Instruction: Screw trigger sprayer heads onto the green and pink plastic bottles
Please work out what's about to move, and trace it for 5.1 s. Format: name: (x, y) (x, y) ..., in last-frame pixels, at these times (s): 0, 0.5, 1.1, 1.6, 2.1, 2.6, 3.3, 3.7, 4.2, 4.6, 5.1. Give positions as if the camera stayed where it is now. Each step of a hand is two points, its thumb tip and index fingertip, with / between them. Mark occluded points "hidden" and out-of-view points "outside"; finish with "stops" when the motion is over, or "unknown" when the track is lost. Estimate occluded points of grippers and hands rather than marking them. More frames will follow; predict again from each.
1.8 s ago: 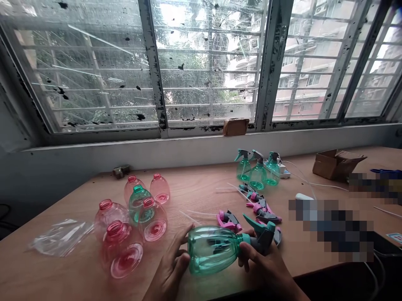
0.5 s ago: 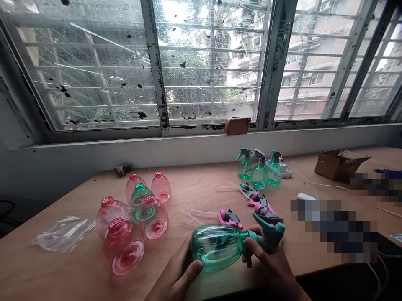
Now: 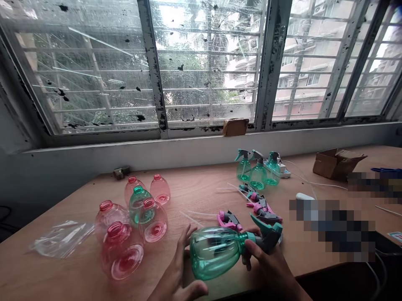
left hand: (200, 280)/(193, 223) (204, 280)/(192, 227) (201, 276)/(192, 226) (198, 260)/(192, 227) (190, 257)/(195, 229) (191, 260)/(191, 226) (197, 263)/(193, 226) (203, 276)/(193, 225) (205, 277)/(193, 226) (202, 273)/(192, 227) (193, 258)/(193, 228)

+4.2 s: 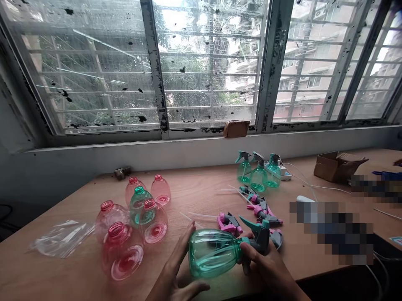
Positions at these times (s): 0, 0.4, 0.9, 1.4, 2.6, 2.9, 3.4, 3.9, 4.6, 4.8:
left hand: (205, 279)/(194, 228) (203, 275)/(193, 229) (193, 260)/(194, 230) (198, 270)/(196, 230) (205, 276)/(192, 228) (191, 258)/(190, 229) (190, 266)/(190, 229) (194, 286)/(194, 241) (185, 254)/(191, 230) (199, 264)/(194, 228)

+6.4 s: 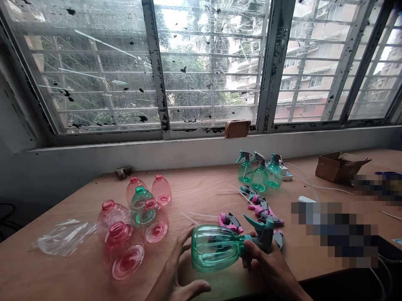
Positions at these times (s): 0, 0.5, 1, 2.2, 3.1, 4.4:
left hand: (205, 276)/(195, 229) (196, 275)/(191, 236) (199, 268)/(194, 230) (201, 267)/(196, 230) (195, 264)/(192, 235) (196, 262)/(195, 231)
right hand: (245, 239)/(244, 243) (245, 240)/(243, 243) (247, 241)/(243, 244) (247, 244)/(241, 234) (245, 241)/(238, 231) (244, 241)/(236, 230)

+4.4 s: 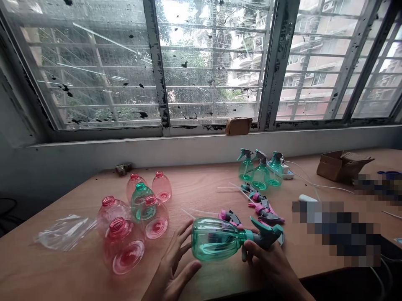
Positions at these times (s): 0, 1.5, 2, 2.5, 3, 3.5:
green spray bottle with teal and grey trigger head: (224, 239) (219, 254) (217, 255) (221, 258) (220, 248) (221, 246)
left hand: (196, 258)/(195, 227) (203, 276)/(191, 226) (203, 288)/(190, 230) (199, 291)/(196, 234) (198, 269)/(196, 233) (204, 273)/(192, 228)
right hand: (245, 238)/(237, 227) (241, 245)/(242, 245) (241, 246)/(244, 247) (243, 238)/(245, 244) (243, 237)/(247, 243) (243, 237)/(247, 242)

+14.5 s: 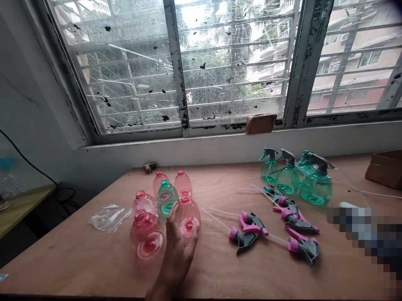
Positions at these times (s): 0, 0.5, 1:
pink translucent plastic bottle: (187, 217) (191, 218) (196, 216)
left hand: (193, 225)/(179, 204) (196, 226)/(178, 205) (202, 230)/(186, 212)

